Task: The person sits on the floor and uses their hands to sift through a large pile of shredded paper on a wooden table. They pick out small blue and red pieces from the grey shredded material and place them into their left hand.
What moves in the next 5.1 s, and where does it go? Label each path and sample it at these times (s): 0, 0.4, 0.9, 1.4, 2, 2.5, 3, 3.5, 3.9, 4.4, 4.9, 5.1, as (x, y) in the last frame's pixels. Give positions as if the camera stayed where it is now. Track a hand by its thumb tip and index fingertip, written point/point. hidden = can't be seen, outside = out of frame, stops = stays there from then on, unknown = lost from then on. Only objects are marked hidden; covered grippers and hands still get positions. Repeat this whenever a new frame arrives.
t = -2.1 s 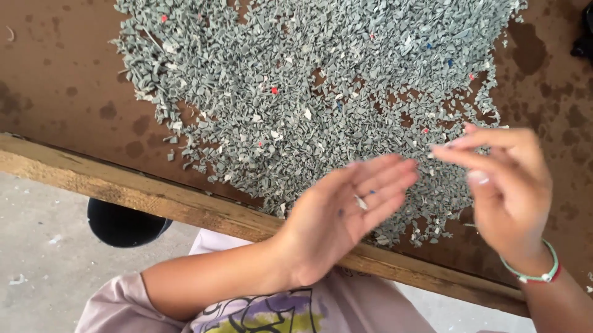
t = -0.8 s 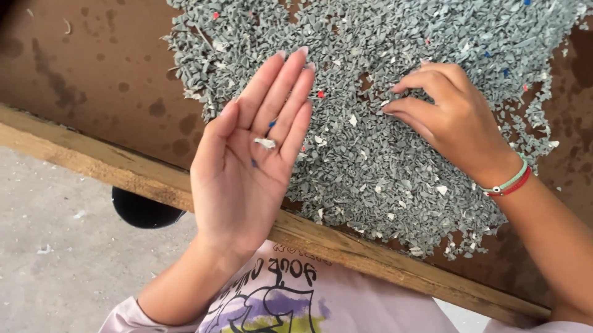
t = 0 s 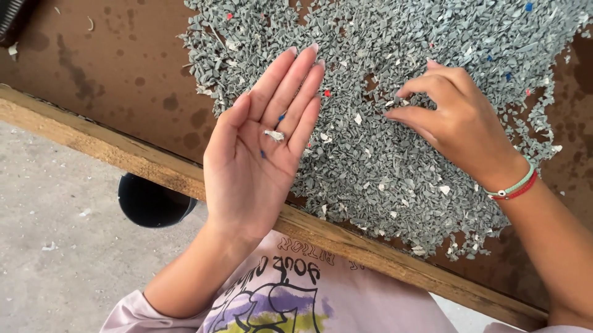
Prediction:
handful of small blue and white scraps: (273, 135) (272, 134) (281, 138) (353, 163) (373, 165) (292, 148) (265, 165) (271, 130) (265, 125) (279, 128) (293, 134) (290, 132)
left hand: (246, 98)/(291, 54) (246, 97)/(289, 52) (256, 102)/(295, 59) (345, 128)/(371, 109) (363, 129)/(403, 109) (268, 115)/(306, 69) (240, 139)/(266, 87) (241, 97)/(275, 51) (236, 90)/(276, 50) (249, 96)/(291, 59) (264, 96)/(309, 62) (262, 94)/(308, 61)
right hand: (397, 117)/(392, 114) (398, 116)/(398, 114) (401, 122)/(407, 115) (422, 122)/(413, 121) (429, 138)/(426, 124) (497, 131)/(538, 147) outside (405, 151)/(394, 77) (406, 188)/(392, 102) (364, 177)/(340, 97) (350, 98)/(368, 15) (319, 112)/(334, 29)

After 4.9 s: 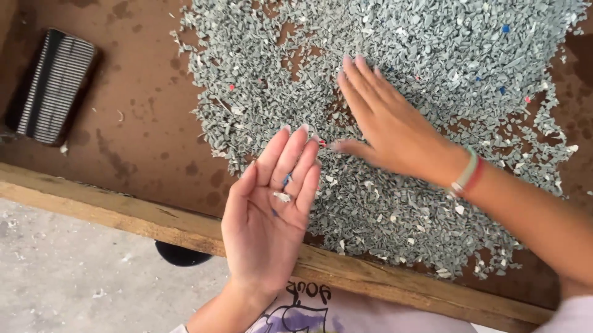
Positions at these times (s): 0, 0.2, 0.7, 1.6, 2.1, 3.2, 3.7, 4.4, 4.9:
handful of small blue and white scraps: (282, 196) (279, 196) (244, 182) (241, 189) (234, 189) (233, 188) (236, 187) (228, 175) (339, 213)
left hand: (252, 169)/(286, 131) (250, 168)/(285, 131) (220, 157)/(244, 125) (213, 174)/(239, 145) (207, 174)/(230, 149) (208, 171)/(228, 153) (209, 170)/(230, 155) (206, 159)/(229, 134) (327, 178)/(374, 165)
right hand: (332, 147)/(339, 67) (308, 162)/(310, 84) (350, 143)/(345, 90) (356, 136)/(353, 88) (354, 131)/(356, 83) (361, 80)/(370, 80) (368, 79)/(373, 80) (368, 80)/(378, 80) (378, 221)/(403, 228)

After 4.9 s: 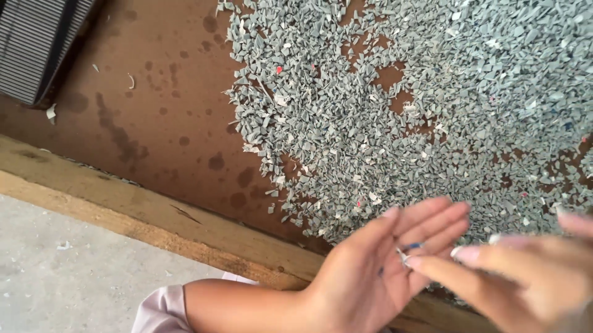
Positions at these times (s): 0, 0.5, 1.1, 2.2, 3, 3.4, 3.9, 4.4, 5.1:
handful of small blue and white scraps: (402, 255) (359, 239) (297, 233) (301, 229) (301, 229) (300, 232) (300, 231) (296, 232) (300, 235)
tiny blue shred: hidden hidden hidden (450, 79) (450, 79) (450, 79) (427, 84) stops
left hand: (394, 213)/(448, 204) (351, 200)/(397, 174) (269, 196)/(320, 161) (271, 194)/(323, 162) (268, 195)/(318, 165) (267, 197)/(319, 167) (265, 197)/(314, 167) (262, 198)/(312, 168) (267, 199)/(317, 176)
right hand: (435, 264)/(464, 277) (459, 222)/(447, 223) (359, 177)/(371, 86) (335, 192)/(341, 105) (411, 214)/(399, 123) (408, 190)/(410, 112) (427, 89)/(438, 94) (429, 85)/(436, 91) (426, 84)/(435, 92)

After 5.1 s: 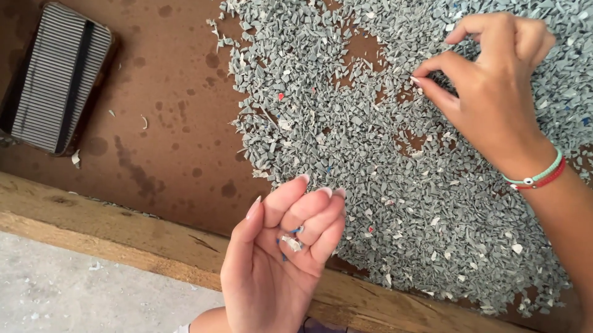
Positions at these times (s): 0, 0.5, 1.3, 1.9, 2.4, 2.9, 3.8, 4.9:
handful of small blue and white scraps: (291, 242) (351, 220) (260, 158) hidden hidden hidden hidden hidden
tiny blue shred: (413, 77) (412, 174) hidden hidden hidden hidden hidden hidden
left hand: (257, 210)/(302, 184) (331, 184)/(370, 150) (226, 129)/(256, 77) outside outside (228, 71)/(270, 11) (359, 224)/(340, 179) (364, 236)/(365, 196)
right hand: (420, 74)/(429, 80) (418, 177)/(439, 160) (461, 235)/(434, 218) (496, 238)/(489, 194) (522, 272)/(527, 227) (438, 165)/(440, 82) (350, 161)/(344, 73) (406, 48)/(414, 51)

